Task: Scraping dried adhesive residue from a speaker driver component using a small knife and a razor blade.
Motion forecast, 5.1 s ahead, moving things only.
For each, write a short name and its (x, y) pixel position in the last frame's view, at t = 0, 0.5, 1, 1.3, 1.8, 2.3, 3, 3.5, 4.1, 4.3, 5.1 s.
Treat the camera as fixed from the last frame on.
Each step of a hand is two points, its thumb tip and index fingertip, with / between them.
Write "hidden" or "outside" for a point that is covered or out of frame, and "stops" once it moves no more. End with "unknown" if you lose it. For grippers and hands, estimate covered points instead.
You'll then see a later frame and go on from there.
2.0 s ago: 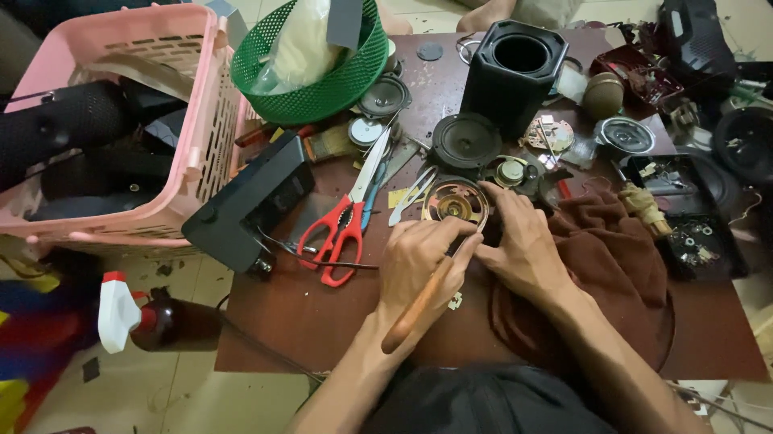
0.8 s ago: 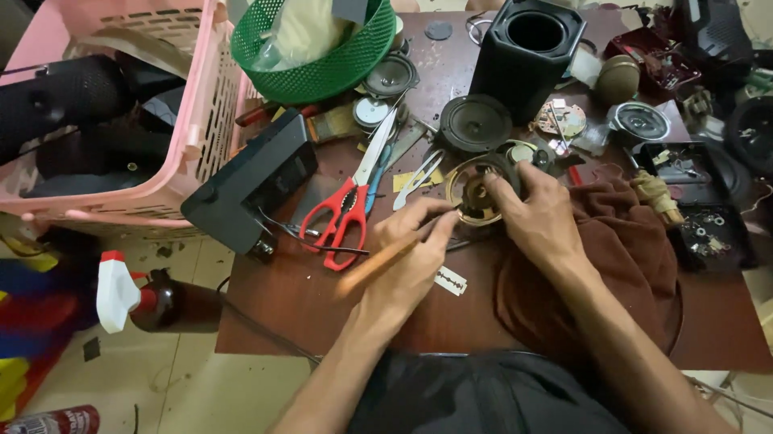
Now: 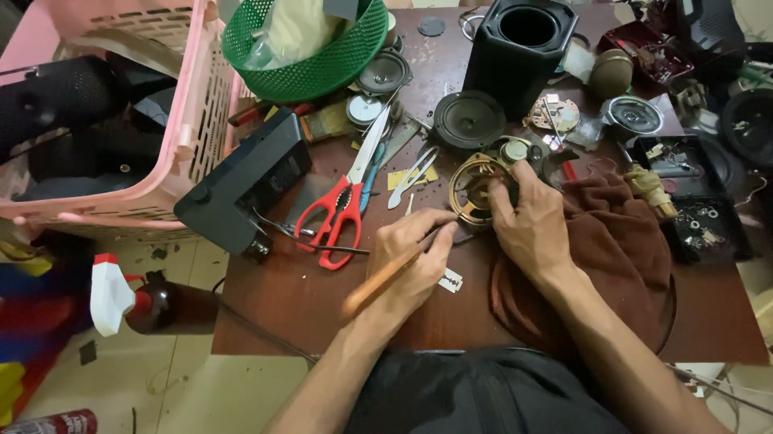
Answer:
wooden-handled knife: (391, 270) (389, 264) (391, 260) (392, 257) (378, 253) (375, 240) (363, 246) (390, 253) (383, 253) (380, 255) (378, 259)
left hand: (452, 222)/(458, 223) (446, 218)/(455, 220) (446, 219)/(457, 219) (450, 218)/(459, 218) (450, 209)/(451, 209) (446, 213)/(452, 205) (454, 211)/(449, 208) (455, 211)/(459, 211) (456, 217)/(458, 219) (450, 210)/(453, 210) (449, 207)/(453, 206)
right hand: (499, 184)/(505, 186) (500, 180)/(507, 185) (499, 179)/(506, 188) (500, 180)/(505, 185) (506, 190)/(522, 179) (507, 171)/(508, 175) (474, 201)/(491, 155) (477, 183)/(496, 167) (485, 174)/(498, 167) stops

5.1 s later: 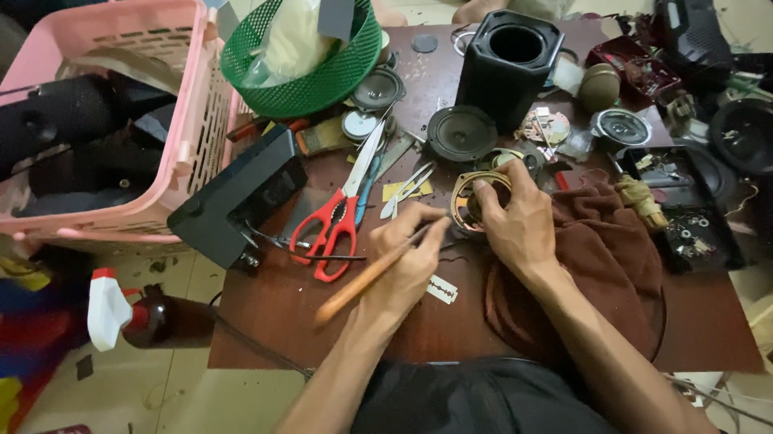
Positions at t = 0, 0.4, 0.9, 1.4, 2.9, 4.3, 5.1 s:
wooden-handled knife: (373, 271) (384, 275) (374, 266) (381, 271) (356, 226) (345, 177) (349, 174)
brass-colored speaker driver frame: (481, 201) (479, 204) (477, 203) (477, 205) (476, 203) (466, 210) (465, 211)
right hand: (479, 185)/(489, 178) (476, 187)/(488, 181) (476, 188)/(490, 180) (474, 187)/(487, 182) (474, 186)/(487, 181) (457, 193)/(468, 188) (459, 192)/(471, 189)

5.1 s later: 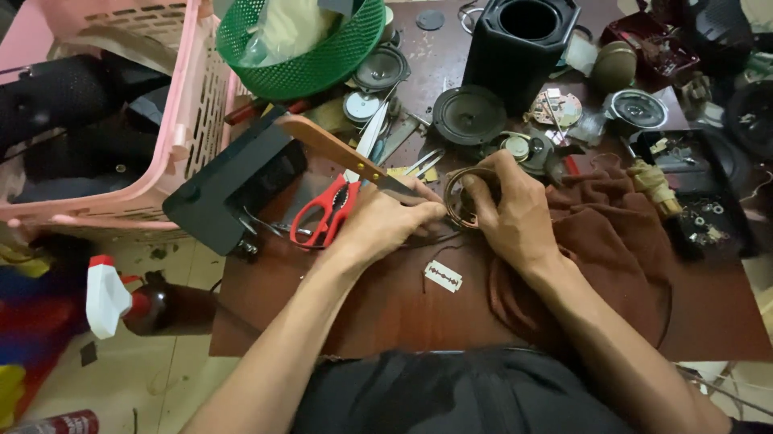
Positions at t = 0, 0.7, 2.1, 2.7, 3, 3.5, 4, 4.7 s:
wooden-handled knife: (351, 159) (368, 188) (365, 242) (377, 246) (371, 243) (375, 241) (371, 248) (369, 247)
right hand: (466, 178)/(478, 174) (466, 178)/(479, 173) (472, 170)/(485, 163) (468, 169)/(482, 162) (469, 167)/(483, 162) stops

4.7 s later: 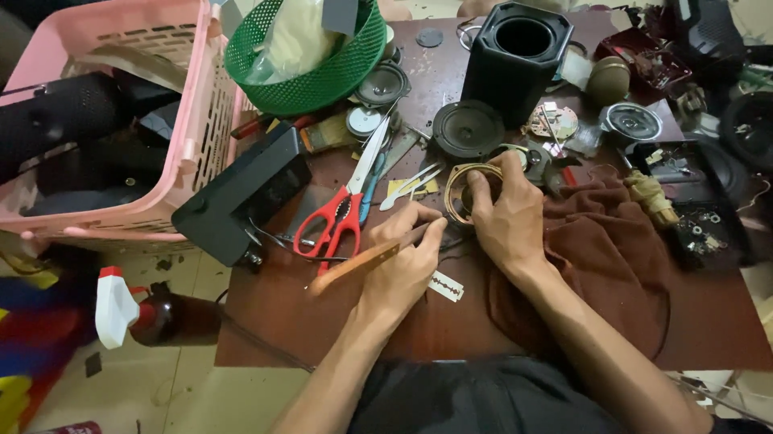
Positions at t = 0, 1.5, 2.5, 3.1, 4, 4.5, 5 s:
wooden-handled knife: (371, 257) (391, 268) (382, 270) (390, 260) (394, 271) (386, 268) (382, 260)

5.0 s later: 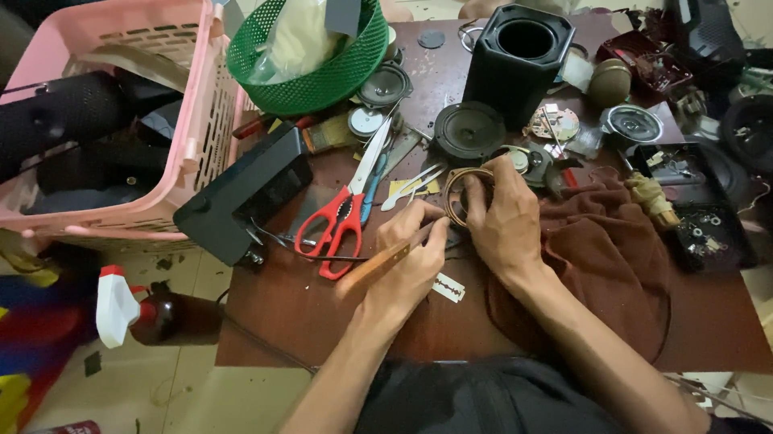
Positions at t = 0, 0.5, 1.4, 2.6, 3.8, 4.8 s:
wooden-handled knife: (383, 260) (336, 237) (324, 196) stops
thin metal pick tool: (411, 198) (414, 201) (419, 205) (443, 211) stops
left hand: (442, 220)/(442, 223) (423, 192)/(418, 195) (418, 220)/(407, 222) (442, 215)/(443, 207) stops
right hand: (470, 179)/(482, 175) (490, 175)/(501, 165) (483, 206)/(500, 165) (480, 206)/(491, 164) stops

